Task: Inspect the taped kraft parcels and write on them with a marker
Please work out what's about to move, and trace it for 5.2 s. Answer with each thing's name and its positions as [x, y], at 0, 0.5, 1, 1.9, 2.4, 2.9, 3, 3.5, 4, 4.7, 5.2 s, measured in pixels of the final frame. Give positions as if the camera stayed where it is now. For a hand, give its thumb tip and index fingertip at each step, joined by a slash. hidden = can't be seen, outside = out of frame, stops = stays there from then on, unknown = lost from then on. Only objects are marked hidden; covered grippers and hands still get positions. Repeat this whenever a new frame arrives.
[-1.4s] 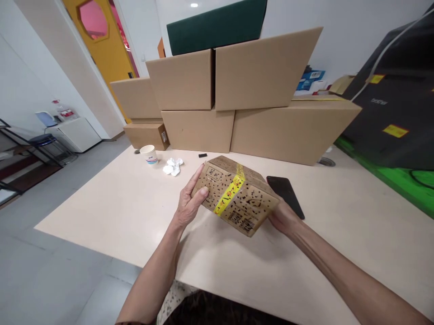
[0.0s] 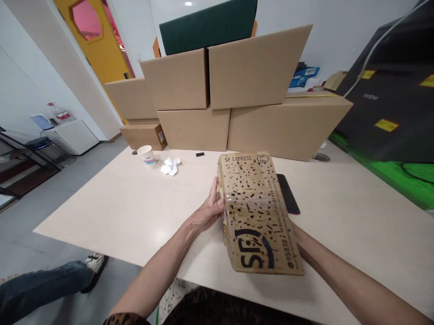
speckled kraft parcel with yellow tape: [256, 212] [236, 181] [241, 182] [235, 185] [232, 191] [225, 197] [226, 203] [231, 195] [241, 196] [219, 181] [222, 185]
left hand: [224, 201]/[220, 176] [209, 180]/[209, 179] [211, 188]/[209, 169] [213, 209]/[207, 168] [201, 184]/[199, 160] [192, 181]/[192, 163] [189, 188]/[194, 167] [200, 184]/[213, 181] unknown

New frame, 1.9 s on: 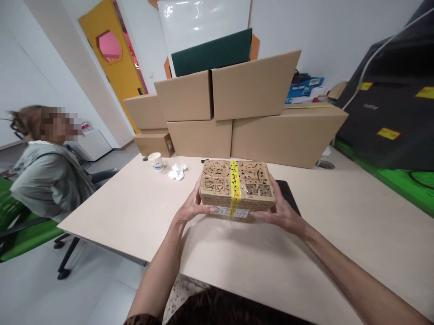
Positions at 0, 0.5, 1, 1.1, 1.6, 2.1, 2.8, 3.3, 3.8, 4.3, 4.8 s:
speckled kraft parcel with yellow tape: [237, 189] [233, 193] [227, 198] [227, 204] [233, 198] [243, 199] [222, 185] [225, 189] [225, 182] [229, 191] [220, 182]
left hand: [216, 209]/[211, 173] [205, 185]/[204, 165] [196, 182]/[197, 168] [194, 188]/[199, 170] [205, 187]/[217, 185] unknown
right hand: [253, 212]/[258, 166] [244, 217]/[255, 167] [239, 220]/[252, 170] [242, 219]/[252, 171] [260, 195]/[249, 182] [268, 180]/[247, 184] [263, 187]/[254, 184] [262, 189]/[254, 177] [261, 189]/[253, 178] [255, 194]/[250, 188] [248, 203]/[240, 186]

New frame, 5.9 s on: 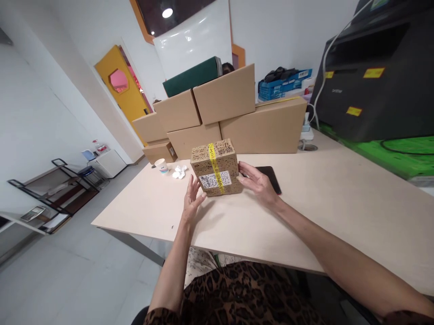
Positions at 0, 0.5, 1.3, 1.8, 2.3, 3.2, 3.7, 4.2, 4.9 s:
speckled kraft parcel with yellow tape: [216, 168] [218, 171] [218, 178] [214, 181] [213, 179] [221, 185] [222, 184] [219, 183] [221, 190]
left hand: [204, 193]/[192, 173] [204, 191]/[200, 175] [202, 189]/[202, 177] [194, 184]/[195, 182] unknown
right hand: [237, 177]/[235, 162] [239, 175]/[238, 165] [240, 176]/[237, 170] [234, 182]/[233, 180] [241, 176]/[238, 171] [244, 172]/[245, 165] [249, 168]/[247, 160] [244, 174]/[242, 165] [244, 170]/[241, 166]

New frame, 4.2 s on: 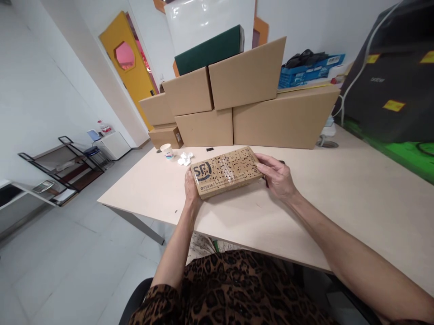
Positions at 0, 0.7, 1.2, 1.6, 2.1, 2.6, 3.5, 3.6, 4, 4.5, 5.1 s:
speckled kraft parcel with yellow tape: [227, 172] [229, 180] [226, 172] [220, 167] [223, 169] stops
black marker: [252, 163] [252, 163] [252, 163] [260, 174] [263, 156] [258, 153] [246, 164] [246, 164] [246, 165] [245, 163] [250, 159]
left hand: [192, 170]/[193, 166] [220, 217]/[190, 173] [219, 200]/[189, 167] [214, 190]/[187, 163] [216, 195]/[186, 167] stops
right hand: [255, 165]/[254, 156] [256, 161]/[252, 157] [266, 156]/[262, 156] [259, 171]/[264, 175] [261, 163]/[271, 165] [245, 159]/[246, 158] [230, 171]/[233, 175] [229, 171]/[233, 176] [230, 173]/[234, 178] [230, 170]/[235, 175] [232, 165]/[238, 170]

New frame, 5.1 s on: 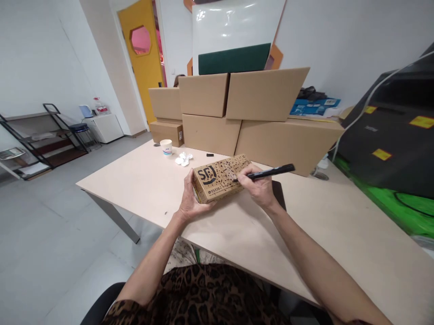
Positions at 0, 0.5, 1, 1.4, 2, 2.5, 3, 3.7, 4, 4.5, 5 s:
black marker: [265, 173] [260, 171] [268, 170] [270, 170] [267, 166] [278, 162] [274, 169] [279, 169] [276, 168] [285, 166] [279, 167]
right hand: [238, 175]/[242, 181] [232, 177]/[238, 182] [240, 174]/[247, 180] [242, 172]/[247, 179] [243, 169]/[248, 176] [251, 163]/[256, 170] [249, 173]/[254, 180] [251, 170]/[255, 178] [251, 169]/[256, 177] [257, 167]/[262, 175] [254, 166]/[260, 175]

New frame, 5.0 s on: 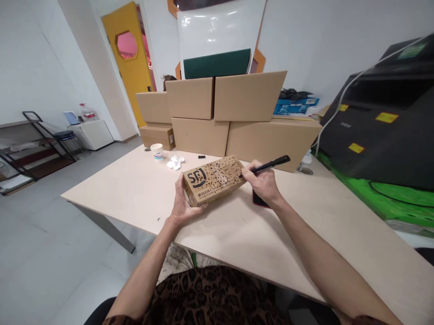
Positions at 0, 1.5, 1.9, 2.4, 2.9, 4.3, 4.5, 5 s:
black marker: [265, 167] [255, 177] [261, 175] [276, 180] [272, 184] [280, 176] [250, 183] [243, 188]
left hand: [206, 206]/[182, 173] [207, 205]/[183, 172] [207, 205]/[183, 172] [204, 201]/[182, 169] [200, 195]/[188, 168] [190, 200]/[171, 175] stops
right hand: [242, 168]/[248, 176] [226, 181]/[232, 189] [235, 177]/[240, 185] [272, 187]/[279, 193] [261, 187]/[269, 190] [282, 180]/[278, 179] [256, 182]/[248, 182] [244, 187]/[253, 175]

